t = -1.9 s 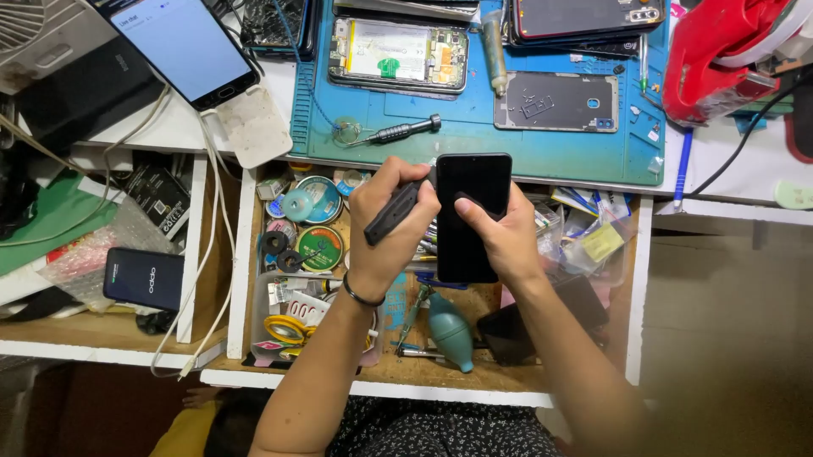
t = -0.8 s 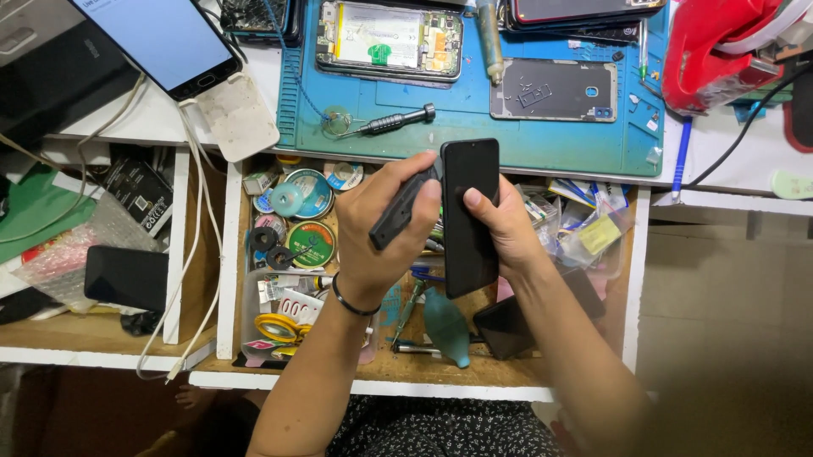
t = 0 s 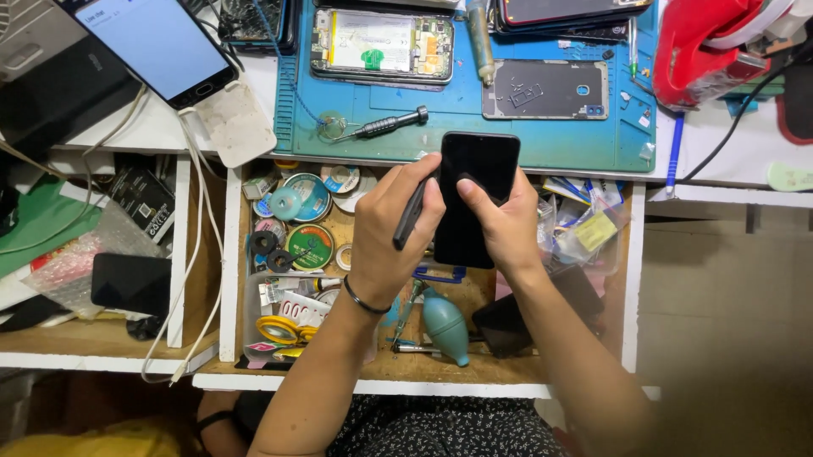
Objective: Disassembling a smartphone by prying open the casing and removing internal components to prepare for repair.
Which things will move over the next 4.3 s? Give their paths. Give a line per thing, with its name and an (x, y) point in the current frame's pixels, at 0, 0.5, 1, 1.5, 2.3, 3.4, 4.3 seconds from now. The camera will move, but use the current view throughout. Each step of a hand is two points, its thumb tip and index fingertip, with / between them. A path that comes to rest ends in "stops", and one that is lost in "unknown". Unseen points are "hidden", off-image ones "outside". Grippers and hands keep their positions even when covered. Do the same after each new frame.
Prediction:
dark blue smartphone with back cover removed: (475, 199) (483, 196) (472, 204) (476, 198) (534, 209) (580, 204) (586, 204)
black-handled pry tool: (412, 211) (420, 211) (394, 204) (403, 224) hidden hidden hidden
left hand: (431, 180)/(442, 158) (445, 180)/(452, 156) (421, 170)/(425, 151) (421, 188)/(432, 176) (449, 189)/(459, 176) (443, 182)/(457, 173) (441, 184)/(455, 174)
right hand: (453, 177)/(475, 174) (460, 170)/(482, 173) (451, 175)/(465, 175) (454, 179)/(479, 179) (557, 179)/(527, 181) (556, 196)/(563, 200) (558, 210)/(558, 219)

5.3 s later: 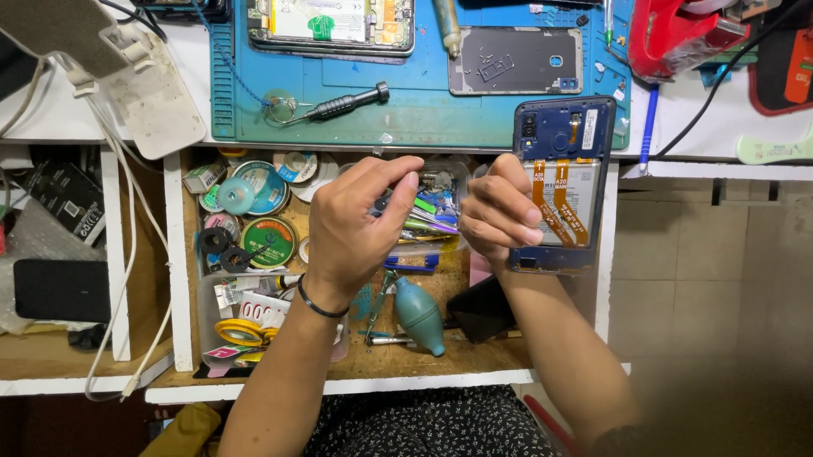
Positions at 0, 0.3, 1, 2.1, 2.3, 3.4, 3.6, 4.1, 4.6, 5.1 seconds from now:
dark blue smartphone with back cover removed: (560, 185) (547, 179) (542, 181) (537, 195) (535, 195) (531, 185) (535, 184) (532, 184) (530, 195) (530, 193)
right hand: (537, 192)/(532, 195) (528, 175)/(517, 175) (548, 178)/(490, 156) (527, 219)/(474, 191) (523, 224)/(478, 191) (537, 171)/(478, 153) (543, 165)/(480, 147) (547, 175)/(474, 148) (554, 202)/(460, 177) (546, 214)/(461, 187)

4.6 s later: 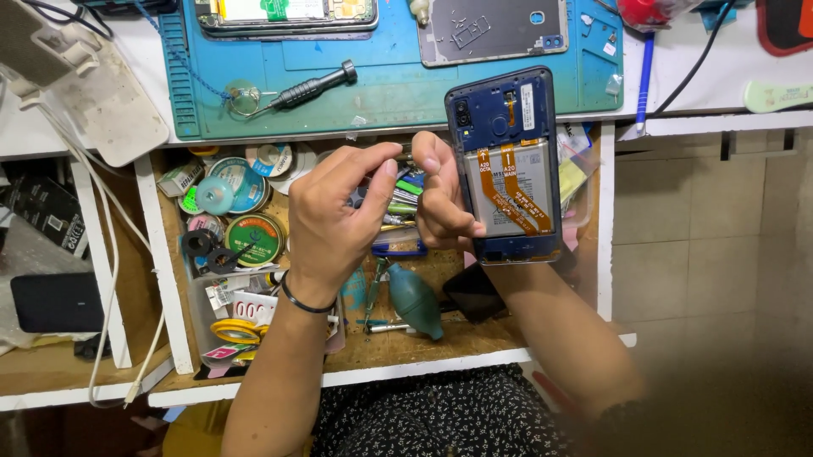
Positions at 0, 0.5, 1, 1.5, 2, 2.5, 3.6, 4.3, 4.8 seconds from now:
dark blue smartphone with back cover removed: (508, 169) (508, 167) (509, 166) (503, 176) (489, 178) (454, 178) (412, 206) (415, 197) (429, 183)
left hand: (387, 161)/(402, 149) (386, 162)/(401, 149) (383, 161)/(398, 149) (383, 163)/(398, 150) (382, 160)/(397, 148) (374, 159)/(355, 106) (360, 163)/(364, 119) (370, 160)/(371, 104) (393, 171)/(382, 115)
right hand: (535, 174)/(432, 156) (527, 188)/(435, 166) (502, 195)/(437, 164) (503, 205)/(443, 156) (492, 207)/(448, 146) (475, 128)/(432, 153) (399, 182)/(388, 142) (392, 178)/(399, 137) (397, 168)/(411, 120)

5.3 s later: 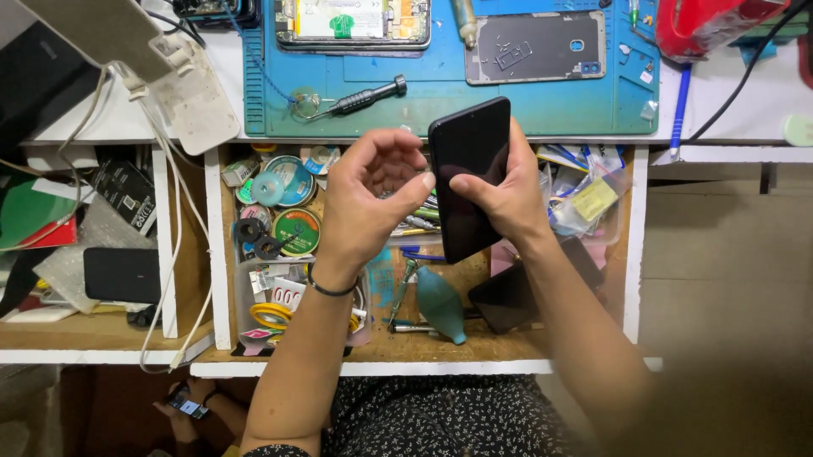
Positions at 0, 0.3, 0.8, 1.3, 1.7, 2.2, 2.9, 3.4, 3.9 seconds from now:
dark blue smartphone with back cover removed: (473, 179) (482, 185) (484, 178) (490, 171) (491, 168) (508, 162) (496, 165) (497, 166) (518, 154)
left hand: (435, 181)/(419, 140) (433, 201)/(442, 191) (441, 196)/(444, 178) (449, 193)/(453, 174) (453, 192)/(457, 174) (463, 201)/(472, 183) (461, 194)/(468, 193) (463, 198)/(468, 190) (474, 213)/(482, 208)
right hand: (439, 181)/(467, 130) (454, 206)/(485, 150) (456, 186)/(491, 138) (459, 170)/(495, 128) (461, 165)/(495, 128) (482, 155)/(516, 113) (464, 164)/(493, 121) (469, 170)/(502, 129) (506, 149)/(521, 93)

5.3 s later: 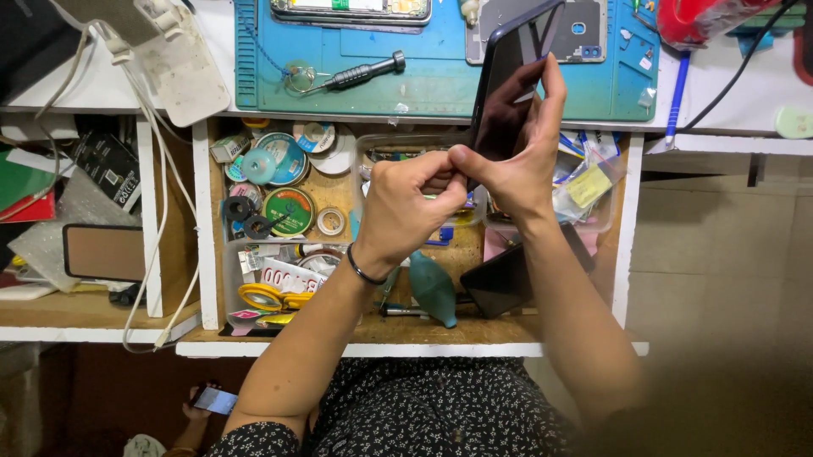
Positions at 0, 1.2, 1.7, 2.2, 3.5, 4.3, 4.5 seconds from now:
dark blue smartphone with back cover removed: (508, 95) (585, 77) (595, 66) (592, 93) (574, 81) (624, 100) (624, 103)
black-handled pry tool: hidden (418, 167) (401, 173) (383, 139) (410, 165) (480, 217) (477, 217)
left hand: (454, 179)/(450, 194) (415, 180)/(412, 163) (396, 186)/(395, 174) (385, 128)/(397, 118) (439, 169)/(457, 116) (491, 205)/(516, 185) (488, 201)/(512, 182)
right hand: (453, 150)/(542, 58) (585, 99)/(598, 42) (593, 102)/(586, 39) (650, 118)/(538, 50) (561, 112)/(575, 57) (584, 124)/(633, 82) (582, 123)/(636, 86)

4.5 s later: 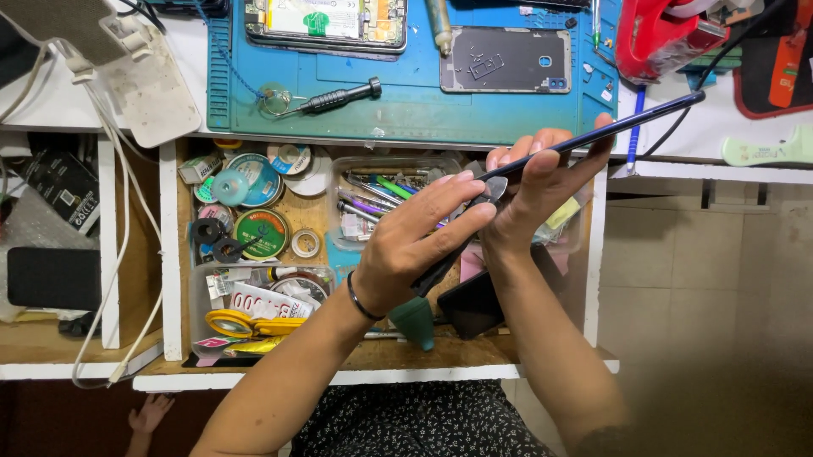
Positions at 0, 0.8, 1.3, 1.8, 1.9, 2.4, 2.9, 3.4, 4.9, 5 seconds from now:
dark blue smartphone with back cover removed: (589, 136) (580, 156) (562, 141) (601, 115) (606, 119) (583, 133) (589, 137) (594, 148) (565, 134) (562, 136)
black-handled pry tool: (453, 244) (449, 255) (415, 230) (427, 289) (437, 267) (449, 261) (446, 258) (452, 253) (453, 280) (457, 277)
left hand: (464, 228)/(487, 211) (471, 226)/(489, 213) (462, 212)/(467, 196) (470, 253)/(476, 240) (468, 245)/(478, 223) (476, 250)/(490, 221) (466, 241)/(489, 219) (475, 227)/(490, 204) (486, 257)/(500, 242) (491, 250)/(506, 238)
right hand: (551, 154)/(600, 119) (521, 163)/(614, 130) (505, 167)/(591, 113) (582, 130)/(606, 111) (594, 131)/(606, 105) (558, 146)/(597, 106) (556, 153)/(610, 111) (538, 157)/(629, 130) (588, 140)/(552, 111) (587, 144)/(541, 114)

